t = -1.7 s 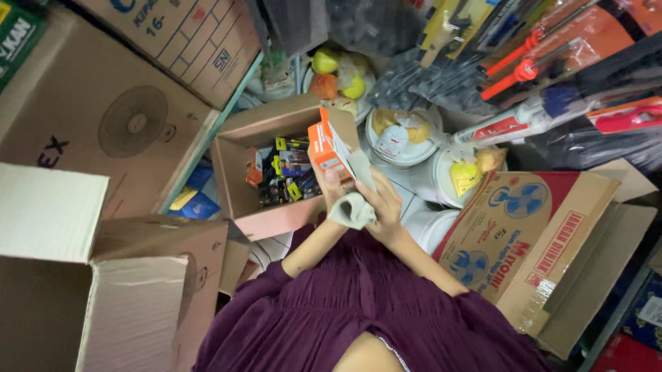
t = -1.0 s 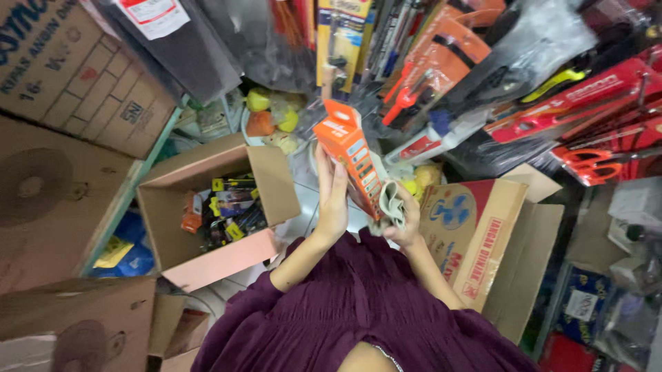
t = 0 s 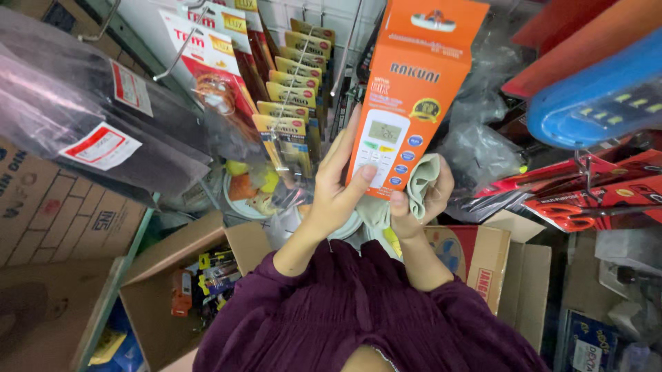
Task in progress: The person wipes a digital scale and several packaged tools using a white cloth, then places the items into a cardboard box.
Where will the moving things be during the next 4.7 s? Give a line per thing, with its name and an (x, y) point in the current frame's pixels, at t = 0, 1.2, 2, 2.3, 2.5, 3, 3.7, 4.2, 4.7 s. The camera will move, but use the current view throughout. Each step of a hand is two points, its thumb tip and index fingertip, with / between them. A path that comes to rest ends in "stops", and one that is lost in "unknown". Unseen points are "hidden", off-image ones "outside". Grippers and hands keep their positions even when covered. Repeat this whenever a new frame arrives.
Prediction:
orange Rakuni remote box: (411, 98) (426, 21) hidden hidden hidden hidden hidden hidden hidden
white cloth: (422, 186) (420, 116) (386, 295) (333, 348) (299, 359) (226, 369) (239, 351) (235, 344) (194, 353)
blue tool pack with yellow header: hidden hidden hidden hidden hidden hidden (208, 297) (190, 288) (166, 341)
left hand: (375, 168)/(357, 113) (398, 74)/(380, 26) (348, 283)/(354, 268) (308, 347)/(312, 336) outside/(277, 362) (207, 328)/(199, 321) (197, 302)/(186, 293) (185, 291)/(184, 291) (162, 327)/(168, 319)
right hand: (398, 196)/(439, 161) (422, 99)/(456, 62) (403, 302)/(414, 285) (342, 357)/(341, 326) (309, 351)/(311, 328) (227, 355)/(231, 350) (238, 339)/(245, 340) (233, 333)/(238, 330) outside/(209, 329)

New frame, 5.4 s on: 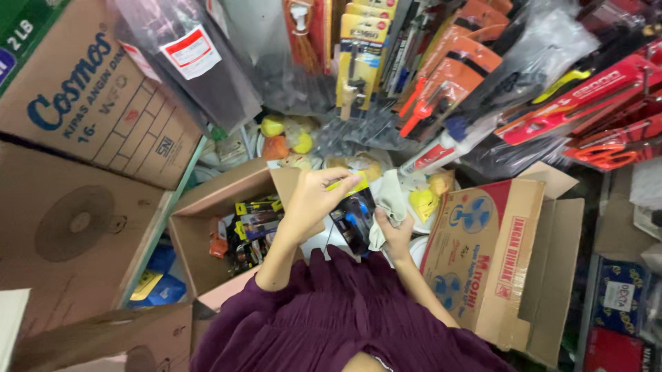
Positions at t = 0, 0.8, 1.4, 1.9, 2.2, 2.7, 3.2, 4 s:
white cloth: (388, 205) (454, 174) (391, 167) (351, 194) (389, 189) (387, 203) (401, 201) (426, 194)
blue tool pack with yellow header: (353, 215) (347, 177) (375, 193) (326, 229) (336, 220) (346, 214) (352, 181) (362, 157)
left hand: (355, 182)/(353, 180) (321, 175)/(358, 147) (378, 213)/(378, 174) (336, 226)/(338, 216) (328, 247)/(323, 221) (339, 235)/(335, 208) (363, 198)/(349, 182) (393, 167)/(369, 143)
right hand: (378, 210)/(381, 200) (449, 175)/(454, 155) (378, 202)/(390, 166) (347, 199)/(353, 192) (396, 173)/(390, 165) (374, 205)/(381, 195) (406, 211)/(397, 185) (416, 196)/(418, 182)

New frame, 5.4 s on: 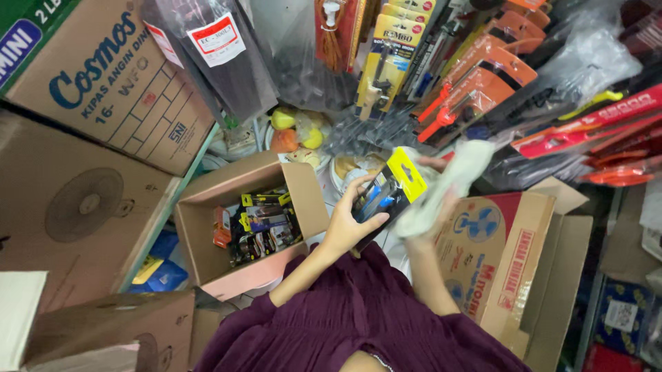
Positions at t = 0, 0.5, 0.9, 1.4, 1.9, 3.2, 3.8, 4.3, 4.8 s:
white cloth: (447, 186) (361, 233) (380, 233) (411, 228) (453, 190) outside outside outside outside
blue tool pack with yellow header: (387, 194) (338, 188) (333, 194) (398, 177) (431, 145) outside outside hidden hidden
left hand: (386, 218)/(374, 180) (345, 213)/(322, 174) (350, 212)/(322, 176) (408, 200)/(379, 166) (426, 176)/(411, 148) outside outside unknown
right hand: (445, 188)/(438, 172) (342, 236)/(345, 229) (367, 236)/(366, 223) (396, 226)/(397, 227) (444, 192)/(448, 180) outside outside unknown

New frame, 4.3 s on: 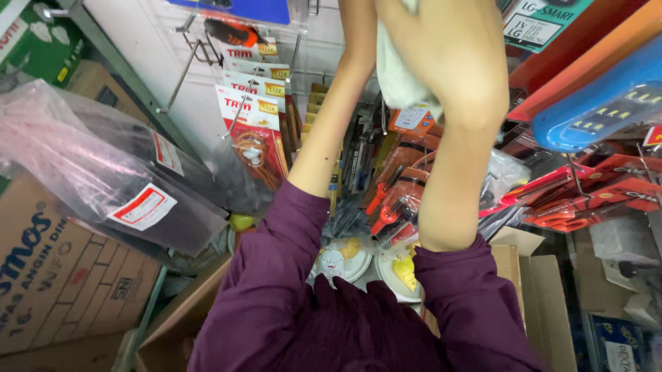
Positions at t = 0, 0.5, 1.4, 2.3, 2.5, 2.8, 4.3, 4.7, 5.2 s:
white cloth: (415, 94) (394, 115) (413, 336) outside outside outside outside outside (410, 316)
Handsome epoxy adhesive pack: hidden hidden hidden hidden hidden hidden outside outside (371, 344)

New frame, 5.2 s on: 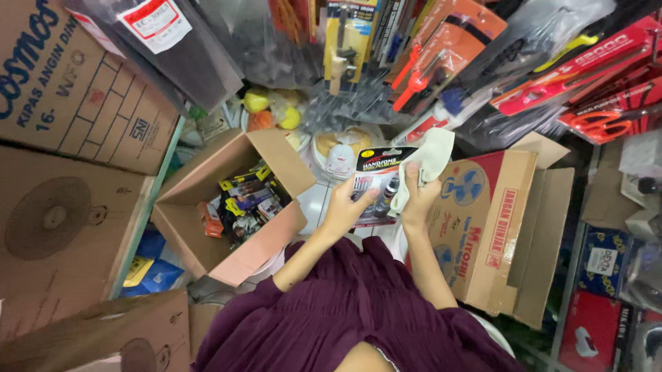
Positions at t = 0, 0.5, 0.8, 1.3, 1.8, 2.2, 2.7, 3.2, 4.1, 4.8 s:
white cloth: (424, 165) (451, 162) (443, 141) (487, 108) (420, 163) (479, 152) (509, 138) (407, 191) (418, 139) (391, 160)
Handsome epoxy adhesive pack: (381, 184) (405, 144) (423, 134) (444, 141) (396, 124) (406, 126) (411, 132) (377, 133) (384, 192) (321, 210)
left hand: (379, 192)/(376, 177) (386, 144)/(389, 141) (411, 143)/(412, 138) (425, 149)/(423, 146) (378, 128)/(383, 135) (369, 107)/(401, 93) (392, 130)/(421, 114) (370, 147)/(389, 108) (388, 218)/(384, 174) (311, 226)/(329, 195)
right hand: (416, 166)/(411, 166) (442, 163)/(458, 139) (427, 149)/(441, 120) (488, 99)/(476, 100) (419, 162)/(419, 142) (464, 160)/(465, 143) (492, 147)/(484, 129) (403, 189)/(405, 174) (407, 148)/(398, 144) (372, 153)/(371, 147)

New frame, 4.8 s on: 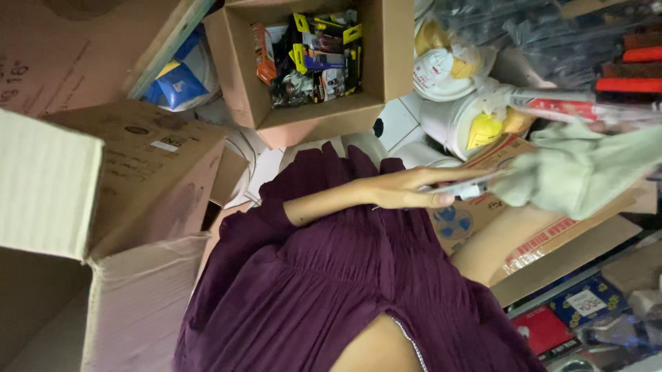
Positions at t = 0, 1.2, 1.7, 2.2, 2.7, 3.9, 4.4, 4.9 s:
white cloth: (574, 170) (478, 183) (481, 175) outside outside outside outside outside
Handsome epoxy adhesive pack: (468, 187) (444, 106) (498, 122) outside outside outside outside outside
left hand: (451, 202)/(483, 172) (417, 77)/(430, 86) (500, 98)/(500, 107) outside outside outside outside outside
right hand: (561, 149)/(558, 135) (481, 173)/(475, 153) (470, 162)/(484, 159) outside outside outside outside outside

